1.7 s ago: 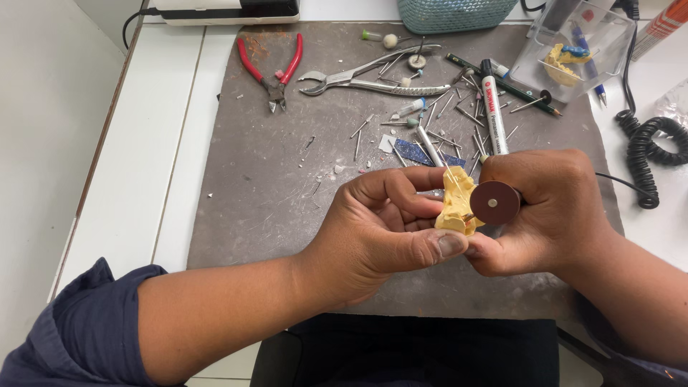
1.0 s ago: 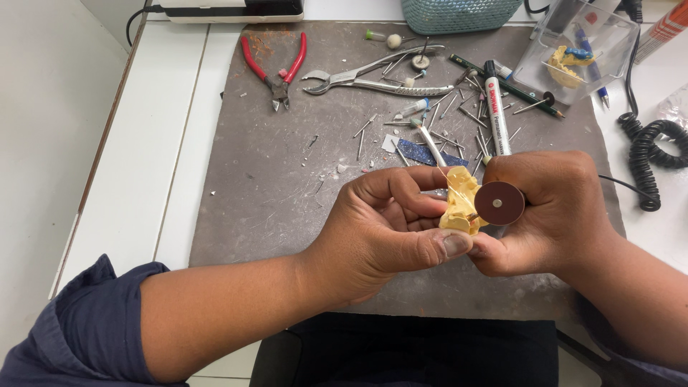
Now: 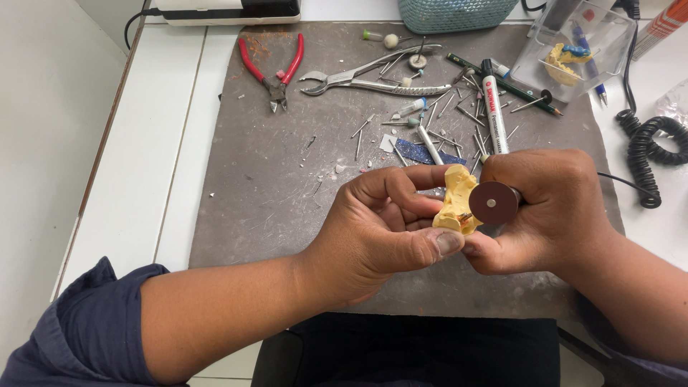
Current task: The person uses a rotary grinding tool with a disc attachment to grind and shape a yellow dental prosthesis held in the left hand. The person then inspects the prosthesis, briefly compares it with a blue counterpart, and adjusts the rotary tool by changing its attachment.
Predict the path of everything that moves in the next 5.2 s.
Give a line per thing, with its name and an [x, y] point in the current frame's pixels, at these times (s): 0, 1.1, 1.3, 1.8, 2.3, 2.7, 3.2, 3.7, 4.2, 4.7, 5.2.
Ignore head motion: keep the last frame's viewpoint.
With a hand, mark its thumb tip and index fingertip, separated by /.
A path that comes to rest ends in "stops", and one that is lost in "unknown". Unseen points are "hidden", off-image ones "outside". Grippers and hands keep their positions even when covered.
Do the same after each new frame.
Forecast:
yellow dental model with metal posts: [457, 200] [463, 206] [467, 214] [470, 213] [466, 211] [466, 215] stops
rotary tool with brown grinding disc: [496, 202] [502, 201] [510, 209] [527, 201] [515, 203] [508, 202] [505, 206] stops
left hand: [448, 235]/[434, 217] [439, 216]/[432, 198] [438, 208]/[447, 199] [432, 202]/[443, 191] [429, 192]/[455, 184] [430, 193]/[456, 197] [429, 195]/[452, 204] [429, 197]/[455, 202] [428, 197]/[452, 204] stops
right hand: [455, 242]/[504, 213] [452, 246]/[505, 214] [458, 260]/[515, 215] [462, 254]/[517, 205] [460, 261]/[510, 205] [459, 266]/[512, 209] [457, 273]/[512, 207] [455, 271]/[510, 211] [458, 274]/[510, 210] [460, 268]/[503, 207] [461, 267]/[506, 207]

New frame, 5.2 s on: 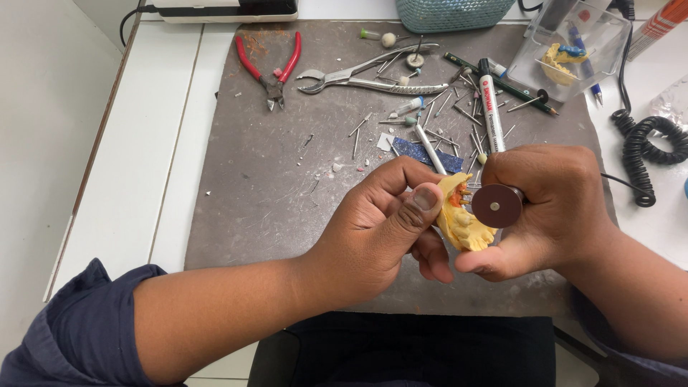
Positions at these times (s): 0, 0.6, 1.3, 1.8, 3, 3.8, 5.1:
yellow dental model with metal posts: [460, 216] [460, 216] [462, 214] [470, 224] stops
rotary tool with brown grinding disc: [498, 205] [495, 205] [501, 203] [515, 215] [511, 212] [512, 212] [517, 211]
left hand: [425, 192]/[449, 205] [430, 193]/[447, 204] [428, 193]/[446, 201] [440, 206]/[451, 212] [437, 201]/[452, 211] [441, 203]/[452, 210] [443, 205]/[456, 211]
right hand: [458, 266]/[503, 205] [460, 267]/[501, 205] [460, 264]/[503, 204] [470, 275]/[516, 213] stops

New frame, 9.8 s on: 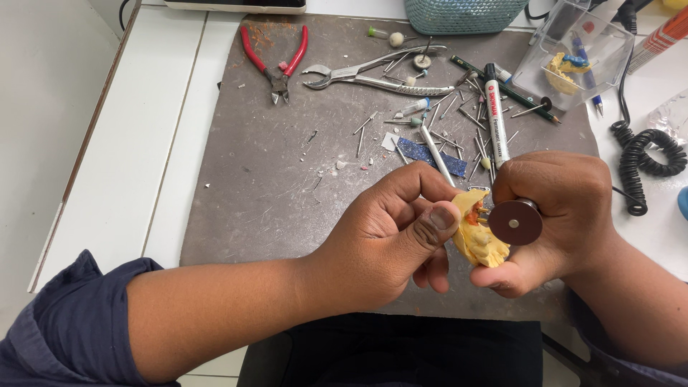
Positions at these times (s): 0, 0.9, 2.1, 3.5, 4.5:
yellow dental model with metal posts: [475, 229] [475, 229] [475, 215] [454, 210] [446, 218]
rotary tool with brown grinding disc: [515, 221] [514, 221] [537, 195] [501, 220] [494, 229]
left hand: [452, 211]/[460, 217] [448, 212]/[456, 215] [441, 227]/[438, 209] [452, 259]/[436, 171] [454, 265]/[411, 204]
right hand: [472, 279]/[518, 219] [470, 278]/[514, 216] [491, 243]/[526, 205] [465, 256]/[504, 219] [461, 248]/[507, 225]

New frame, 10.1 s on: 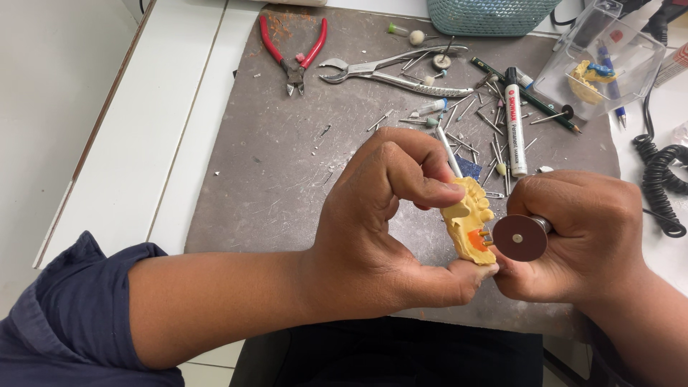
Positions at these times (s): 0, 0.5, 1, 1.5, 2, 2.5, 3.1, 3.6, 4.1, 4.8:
yellow dental model with metal posts: [469, 221] [469, 221] [468, 220] [467, 221] [481, 211] [486, 224] [474, 217] stops
rotary tool with brown grinding disc: [520, 236] [520, 237] [521, 234] [522, 237] [528, 236] [535, 228] [505, 227] stops
left hand: [476, 268]/[433, 206] [476, 264]/[435, 209] [476, 266]/[434, 209] [476, 268]/[430, 209] [477, 272]/[456, 174] [462, 229]/[487, 195] [458, 242]/[476, 188] [463, 245]/[479, 187] stops
right hand: [482, 251]/[525, 228] [481, 254]/[527, 229] [480, 250]/[524, 225] [480, 254]/[524, 228] [480, 250]/[530, 228] [471, 263]/[528, 227] stops

